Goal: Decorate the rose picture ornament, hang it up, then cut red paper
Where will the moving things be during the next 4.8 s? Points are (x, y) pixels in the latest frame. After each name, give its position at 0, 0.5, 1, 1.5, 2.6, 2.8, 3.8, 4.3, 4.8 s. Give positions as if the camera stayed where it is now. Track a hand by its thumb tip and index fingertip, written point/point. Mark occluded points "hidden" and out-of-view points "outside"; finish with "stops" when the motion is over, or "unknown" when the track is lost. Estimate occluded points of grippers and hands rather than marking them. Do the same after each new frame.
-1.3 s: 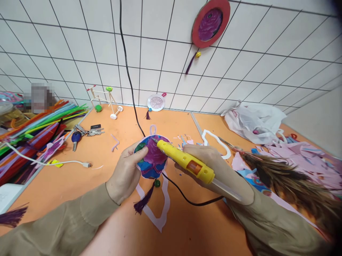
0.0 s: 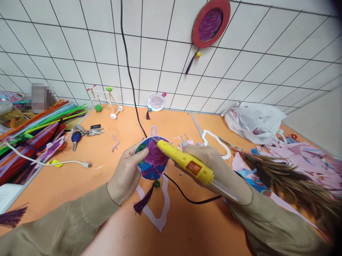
rose picture ornament with purple tassel: (152, 159) (151, 156) (141, 147) (128, 165) (138, 145) (158, 148) (170, 157) stops
yellow hot glue gun: (186, 162) (193, 149) (174, 143) (203, 143) stops
pink scalloped paper frame: (154, 203) (154, 203) (154, 203) (161, 218) outside hidden hidden hidden hidden
left hand: (154, 146)/(157, 148) (149, 143)/(151, 144) (137, 135)/(142, 130) (112, 151)/(115, 126) (138, 130)/(138, 136) (157, 131)/(162, 136) (166, 135)/(168, 151) (160, 131)/(174, 144) (161, 130)/(173, 145)
right hand: (183, 163)/(188, 168) (181, 150)/(189, 154) (180, 149)/(172, 131) (155, 171)/(149, 163) (175, 195)/(169, 197) (203, 208)/(193, 212) (178, 138)/(183, 144) stops

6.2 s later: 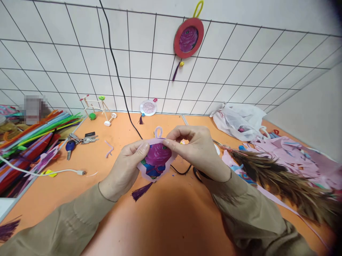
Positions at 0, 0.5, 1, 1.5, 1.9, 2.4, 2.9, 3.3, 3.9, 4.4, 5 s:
left hand: (153, 141)/(162, 150) (153, 142)/(163, 145) (152, 143)/(161, 150) (153, 144)/(163, 150) (153, 145)/(162, 153) (154, 145)/(162, 156) (153, 144)/(162, 150) (154, 146)/(165, 147) (155, 147)/(161, 162) (150, 139)/(156, 150) (154, 144)/(159, 158)
right hand: (163, 139)/(168, 147) (163, 140)/(167, 147) (163, 141)/(168, 145) (160, 143)/(164, 146) (160, 143)/(166, 149) (161, 141)/(168, 151) (159, 143)/(165, 147) (154, 147)/(162, 146) (155, 143)/(163, 149) (166, 132)/(166, 144) (154, 147)/(156, 144)

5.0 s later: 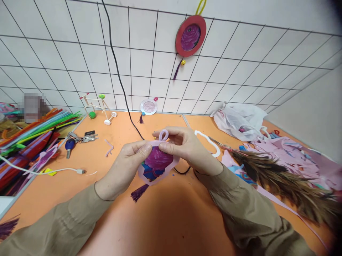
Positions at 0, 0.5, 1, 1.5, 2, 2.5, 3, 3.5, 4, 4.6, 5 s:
rose picture ornament with purple tassel: (157, 161) (159, 154) (159, 155) (156, 155) (156, 158) (157, 162) (156, 160) (158, 158) (159, 160) (159, 161) (157, 163)
pink scalloped paper frame: (158, 162) (159, 155) (159, 156) (156, 156) (157, 159) (157, 163) (156, 161) (158, 158) (159, 161) (159, 162) (157, 164)
left hand: (155, 144)/(159, 157) (157, 145)/(159, 157) (159, 146)/(159, 156) (152, 140)/(157, 154) (157, 144)/(156, 159) (162, 148)/(157, 164) (158, 145)/(156, 157) (159, 147)/(150, 161) (158, 148)/(151, 161) (157, 148)/(149, 162) (156, 147)/(146, 162)
right hand: (155, 146)/(157, 144) (163, 135)/(172, 140) (162, 136)/(168, 142) (162, 138)/(167, 144) unknown

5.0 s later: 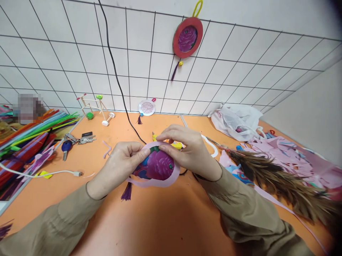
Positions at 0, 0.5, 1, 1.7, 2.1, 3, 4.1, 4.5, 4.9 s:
left hand: (154, 149)/(144, 163) (151, 147)/(141, 162) (152, 146)/(141, 161) (151, 146)/(148, 151) (149, 150)/(149, 140) (142, 151)/(142, 137) (151, 149)/(150, 159) (149, 146)/(148, 156) (151, 146)/(148, 154)
right hand: (162, 142)/(157, 143) (162, 140)/(156, 141) (162, 143)/(154, 144) (162, 141)/(156, 146) (160, 145)/(159, 147) (160, 145)/(159, 151) (158, 146)/(157, 150) (161, 145)/(156, 138) (160, 146)/(162, 150)

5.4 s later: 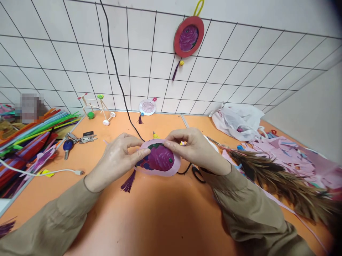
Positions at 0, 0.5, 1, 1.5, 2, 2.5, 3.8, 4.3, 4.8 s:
rose picture ornament with purple tassel: (157, 158) (156, 163) (158, 164) (157, 164) (156, 168) (155, 167) (138, 169) (140, 172) (140, 172)
pink scalloped paper frame: (158, 159) (156, 164) (158, 165) (157, 165) (155, 169) (154, 168) (138, 171) (140, 173) (140, 174)
left hand: (150, 147)/(148, 150) (154, 148)/(152, 163) (157, 149)/(157, 164) (154, 148)/(154, 165) (156, 151)/(154, 169) (155, 151)/(151, 168) (127, 162)/(132, 163) (129, 162)/(134, 167) (131, 161)/(137, 166)
right hand: (164, 142)/(166, 150) (162, 143)/(164, 150) (162, 142)/(165, 150) (167, 132)/(168, 149) (157, 148)/(163, 155) (158, 144)/(166, 153) (158, 201)/(155, 203) (152, 209)/(146, 209) (156, 205)/(143, 207)

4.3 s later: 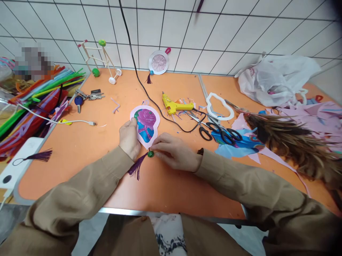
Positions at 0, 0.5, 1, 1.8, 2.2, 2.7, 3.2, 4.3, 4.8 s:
rose picture ornament with purple tassel: (145, 125) (146, 125) (151, 136) (157, 143) (157, 142) (157, 144) (157, 144) (154, 142) (154, 142)
pink scalloped paper frame: (145, 127) (146, 126) (152, 137) (157, 144) (158, 143) (157, 145) (157, 145) (155, 143) (154, 143)
left hand: (135, 117)/(140, 120) (137, 115)/(143, 120) (152, 122)/(152, 131) (160, 126)/(157, 136) (148, 137)/(151, 135) (148, 139)/(148, 137) (149, 136)/(149, 136) (152, 133)/(150, 134) (151, 131)/(151, 132)
right hand: (156, 152)/(150, 152) (159, 150)/(148, 151) (168, 134)/(160, 132) (164, 127)/(160, 127) (165, 129)/(160, 125) (161, 128)/(156, 127) (163, 127)/(156, 126) (159, 140)/(157, 143) (159, 141)/(157, 142)

